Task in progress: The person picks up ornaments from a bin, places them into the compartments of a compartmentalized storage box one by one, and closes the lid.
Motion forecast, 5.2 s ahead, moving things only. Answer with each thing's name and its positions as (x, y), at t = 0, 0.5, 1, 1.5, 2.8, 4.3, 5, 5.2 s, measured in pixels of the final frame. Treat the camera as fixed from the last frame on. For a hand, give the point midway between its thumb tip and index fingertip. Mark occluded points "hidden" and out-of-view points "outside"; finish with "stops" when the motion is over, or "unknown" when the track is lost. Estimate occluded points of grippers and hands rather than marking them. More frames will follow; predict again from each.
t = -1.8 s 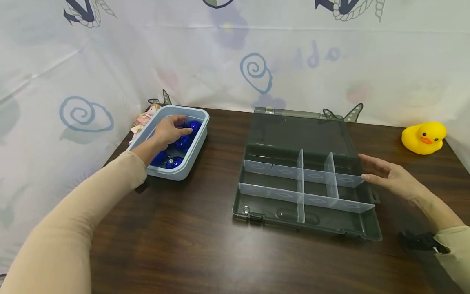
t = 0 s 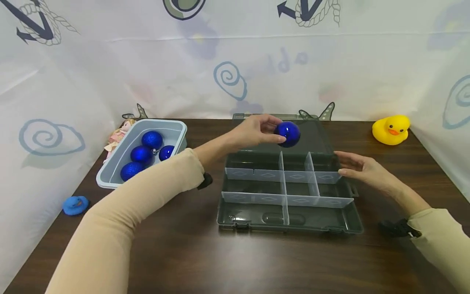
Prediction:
shiny blue ball ornament: (287, 134) (329, 141) (329, 149) (324, 163) stops
glittery blue ball ornament: (152, 140) (152, 140) (152, 140) (152, 140) (152, 140) (151, 130) (254, 124) (287, 131)
left hand: (276, 132) (316, 140) (317, 148) (316, 155) (145, 130) (145, 125) (246, 120) (278, 127)

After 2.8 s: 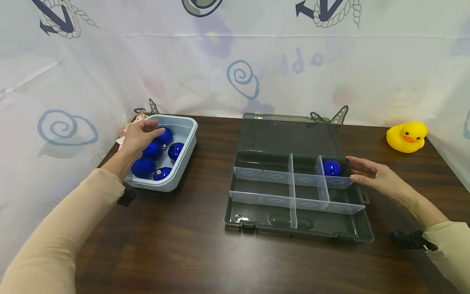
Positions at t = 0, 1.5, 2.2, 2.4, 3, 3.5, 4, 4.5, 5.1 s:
glittery blue ball ornament: (164, 136) (163, 125) (267, 124) (299, 132) (314, 153) (307, 167) stops
left hand: (157, 125) (157, 121) (259, 120) (291, 128) (309, 150) (299, 162) (270, 142) (178, 129) (166, 140)

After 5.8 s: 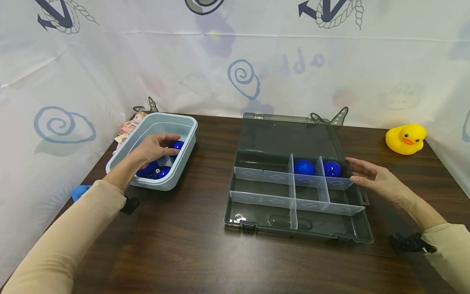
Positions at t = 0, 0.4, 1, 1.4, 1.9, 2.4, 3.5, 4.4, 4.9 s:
shiny blue ball ornament: (177, 149) (176, 149) (173, 124) (224, 132) (255, 156) (256, 161) (265, 164) stops
matte blue ball ornament: (155, 149) (155, 149) (155, 149) (155, 149) (155, 149) (155, 149) (155, 149) (164, 145) (162, 141)
left hand: (173, 145) (172, 145) (167, 120) (216, 126) (247, 152) (248, 158) (148, 136) (156, 141) (156, 136)

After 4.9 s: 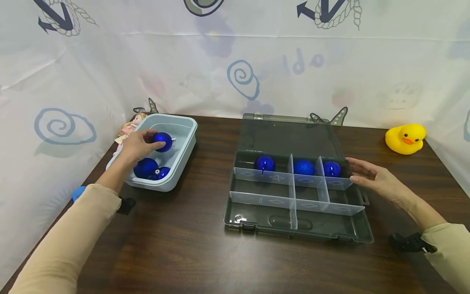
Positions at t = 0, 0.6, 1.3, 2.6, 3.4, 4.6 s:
matte blue ball ornament: (162, 142) (225, 128) (324, 172) (338, 195) stops
left hand: (156, 137) (219, 125) (315, 170) (335, 186) (185, 146) (160, 169)

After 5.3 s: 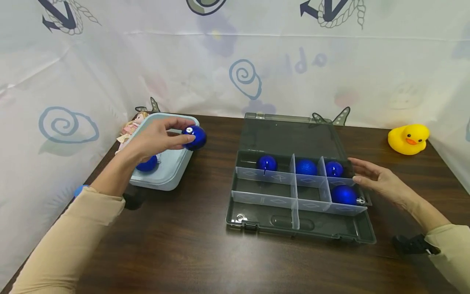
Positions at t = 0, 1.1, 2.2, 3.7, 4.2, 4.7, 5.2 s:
shiny blue ball ornament: (193, 137) (309, 175) (311, 193) stops
glittery blue ball ornament: (147, 163) (147, 163) (147, 163) (158, 160) (205, 146) (259, 177) (257, 185)
left hand: (190, 133) (310, 173) (241, 148) (153, 153) (196, 142) (252, 173) (250, 169)

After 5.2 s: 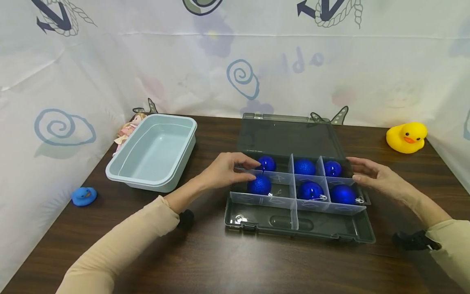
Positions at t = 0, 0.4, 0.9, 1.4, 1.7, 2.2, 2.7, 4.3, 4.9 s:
gray compartment storage box with hinged lid: (297, 186) (297, 186) (297, 186) (298, 183) (300, 180) (296, 153) stops
left hand: (249, 169) (232, 127) (233, 125) (236, 116) (236, 109) (234, 100) (230, 134) (237, 154) (236, 154)
right hand: (344, 167) (345, 148) (334, 134) (339, 123) (344, 118) (352, 112) (354, 144) (332, 164) (254, 186)

